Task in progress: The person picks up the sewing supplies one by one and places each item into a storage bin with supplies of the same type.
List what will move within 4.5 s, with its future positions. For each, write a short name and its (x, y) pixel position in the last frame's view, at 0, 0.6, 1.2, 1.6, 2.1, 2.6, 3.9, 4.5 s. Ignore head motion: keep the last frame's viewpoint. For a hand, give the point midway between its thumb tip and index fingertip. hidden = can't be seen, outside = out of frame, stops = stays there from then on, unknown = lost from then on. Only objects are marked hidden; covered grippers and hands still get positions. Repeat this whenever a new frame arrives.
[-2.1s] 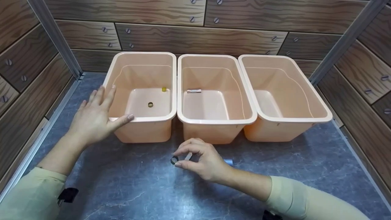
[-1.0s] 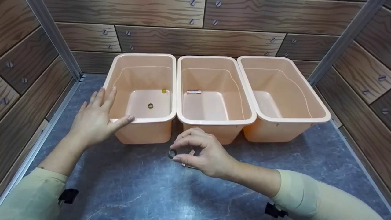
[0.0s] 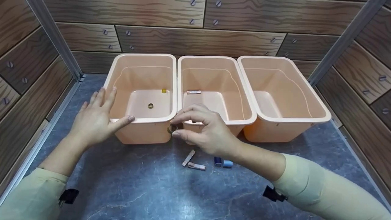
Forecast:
gold metal ring thimble: (172, 129) (174, 109) (172, 93) (166, 80) (161, 60) (164, 41) (154, 55) (152, 66)
right hand: (179, 132) (180, 112) (178, 97) (173, 84) (169, 66) (170, 50) (162, 60) (159, 71)

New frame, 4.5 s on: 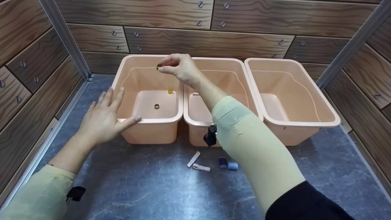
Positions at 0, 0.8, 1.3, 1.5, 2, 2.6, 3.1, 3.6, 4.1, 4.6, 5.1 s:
gold metal ring thimble: (159, 67) (159, 72) (159, 72) (163, 94) (164, 109) stops
right hand: (166, 72) (166, 77) (166, 77) (167, 76) (167, 73) (171, 67) (176, 69) (185, 73) (205, 90) (225, 113) (224, 143)

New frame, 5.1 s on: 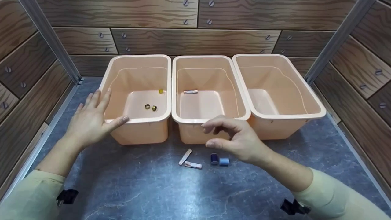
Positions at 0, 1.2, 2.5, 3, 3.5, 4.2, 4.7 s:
left hand: (127, 106) (127, 106) (126, 106) (148, 105) (180, 108) (189, 106) unknown
right hand: (210, 138) (204, 159) (202, 165) stops

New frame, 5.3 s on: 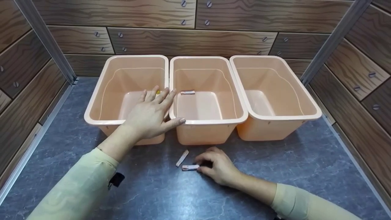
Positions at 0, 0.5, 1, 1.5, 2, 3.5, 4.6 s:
small white and pink folded bundle: (191, 167) (191, 167) (191, 165) (192, 163) (193, 161) (198, 154) (205, 139)
right hand: (201, 166) (202, 165) (201, 163) (203, 162) (203, 161) (209, 154) (219, 139)

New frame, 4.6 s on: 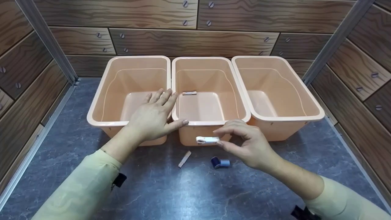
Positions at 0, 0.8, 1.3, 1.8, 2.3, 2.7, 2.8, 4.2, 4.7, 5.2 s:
small white and pink folded bundle: (208, 141) (209, 117) (211, 110) (211, 101) (212, 86) (213, 76) (214, 74) (219, 54) (221, 52) (221, 51)
right hand: (222, 140) (223, 119) (225, 112) (226, 104) (226, 90) (227, 79) (227, 77) (229, 59) stops

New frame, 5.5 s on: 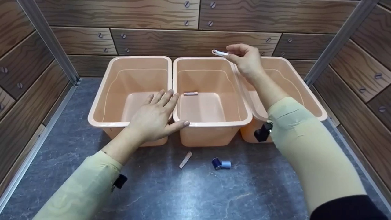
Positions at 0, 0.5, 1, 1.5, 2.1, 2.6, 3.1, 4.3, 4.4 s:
small white and pink folded bundle: (221, 53) (217, 57) (214, 60) (204, 103) stops
right hand: (230, 59) (227, 62) (224, 65) (222, 66) (220, 63) (214, 68) (213, 92) (211, 140) (210, 143)

